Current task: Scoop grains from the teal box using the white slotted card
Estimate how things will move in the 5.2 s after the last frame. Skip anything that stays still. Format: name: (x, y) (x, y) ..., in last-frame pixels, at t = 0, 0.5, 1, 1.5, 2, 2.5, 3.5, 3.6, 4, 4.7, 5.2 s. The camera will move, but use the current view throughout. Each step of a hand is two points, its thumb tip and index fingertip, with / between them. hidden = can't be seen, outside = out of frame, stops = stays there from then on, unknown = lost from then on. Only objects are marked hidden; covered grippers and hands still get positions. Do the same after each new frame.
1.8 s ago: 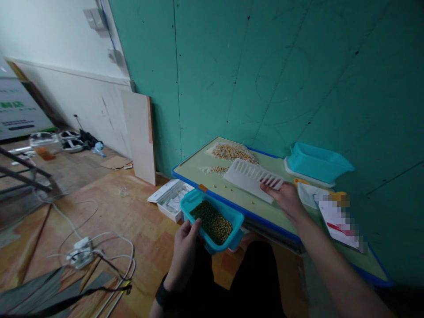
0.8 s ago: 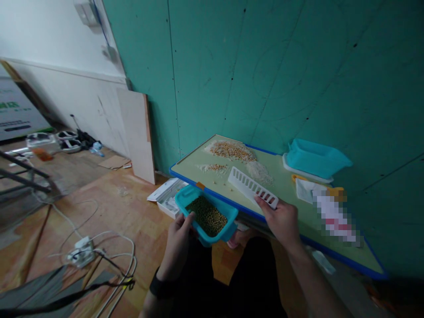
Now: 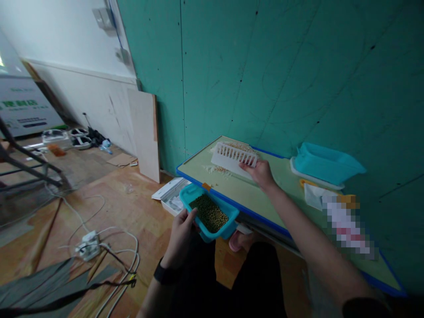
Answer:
white slotted card: (234, 160) (229, 162) (229, 165) (231, 163) (232, 164) (235, 165) (236, 171) (236, 172) (236, 181) (231, 168) (228, 170)
right hand: (239, 163)/(241, 162) (233, 165)/(236, 162) (233, 167)/(236, 164) (237, 166)/(239, 161) (237, 168)/(239, 163) (241, 170)/(243, 167) (242, 175)/(243, 171) (242, 176)/(243, 173) (240, 186)/(242, 186) (236, 170)/(238, 170) (233, 173)/(236, 172)

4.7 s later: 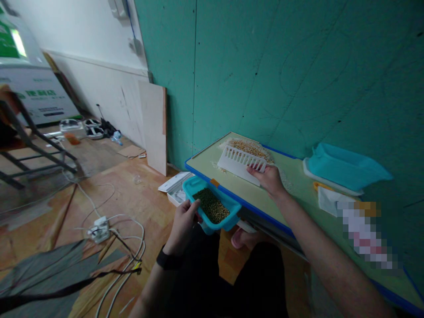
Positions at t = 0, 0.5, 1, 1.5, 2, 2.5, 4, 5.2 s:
white slotted card: (241, 165) (238, 167) (235, 169) (235, 183) (242, 161) (248, 159) (241, 161) (241, 163)
left hand: (202, 199)/(198, 209) (202, 200)/(198, 210) (202, 199)/(198, 209) (203, 200)/(199, 210) (204, 206)/(201, 216) (209, 206)/(205, 216) stops
right hand: (246, 168)/(248, 167) (244, 170)/(246, 169) (240, 173)/(242, 172) (241, 188)/(241, 187) (246, 165)/(246, 165) (252, 164)/(253, 166) (246, 165)/(248, 165) (245, 166)/(247, 165)

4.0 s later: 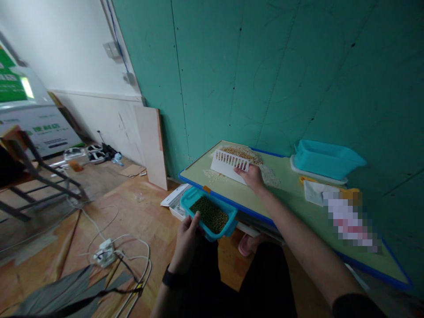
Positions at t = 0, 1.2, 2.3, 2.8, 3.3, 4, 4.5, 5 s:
white slotted card: (230, 166) (229, 168) (225, 171) (223, 174) (223, 175) (222, 183) (225, 184) (229, 176)
right hand: (235, 169)/(237, 169) (232, 170)/(235, 169) (228, 174)/(230, 172) (228, 176)/(229, 175) (227, 177)/(228, 175) (227, 187)/(226, 185) (229, 188)/(227, 186) (233, 180)/(235, 181)

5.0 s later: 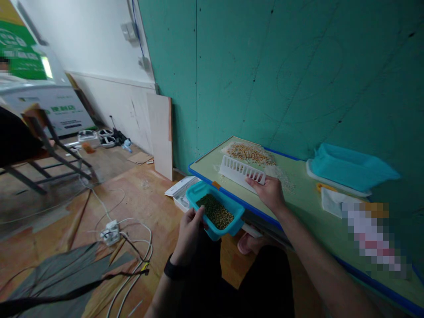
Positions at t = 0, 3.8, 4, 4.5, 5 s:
white slotted card: (242, 174) (225, 169) (231, 170) (249, 171) (263, 169)
right hand: (247, 179)/(248, 180) (214, 177)/(211, 164) (224, 181)/(218, 168) (260, 188)/(247, 170) (271, 189)/(260, 168)

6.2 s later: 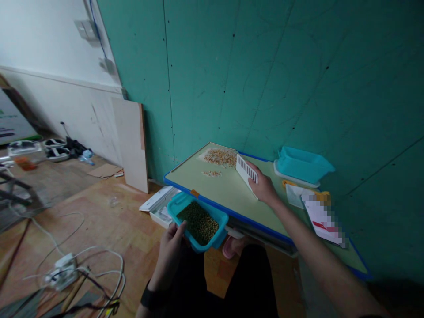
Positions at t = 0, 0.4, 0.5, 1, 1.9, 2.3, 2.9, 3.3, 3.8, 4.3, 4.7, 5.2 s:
white slotted card: (247, 175) (230, 161) (229, 160) (226, 165) (222, 167) (219, 169) (217, 172) (217, 175) (251, 185) (245, 206) (242, 181) (236, 185)
left hand: (187, 220)/(185, 230) (188, 217)/(188, 223) (188, 217)/(188, 224) (191, 219)/(193, 224) stops
right hand: (250, 179)/(246, 161) (232, 162)/(235, 160) (232, 161)/(234, 160) (230, 163)/(232, 161) (227, 167)/(229, 164) (224, 167)/(226, 165) (223, 172)/(224, 166) (224, 175)/(224, 170) (255, 184)/(258, 181) (249, 214)/(249, 215) (246, 185)/(247, 185) (241, 190)/(241, 189)

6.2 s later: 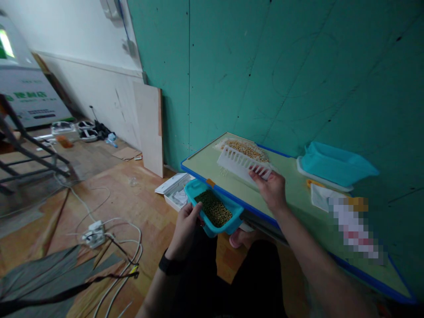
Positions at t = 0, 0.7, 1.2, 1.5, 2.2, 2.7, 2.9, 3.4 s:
right hand: (248, 172)/(249, 171) (257, 165)/(259, 163) (256, 166)/(259, 163) (254, 168)/(256, 164) (252, 169)/(253, 166) (249, 169)/(250, 166) stops

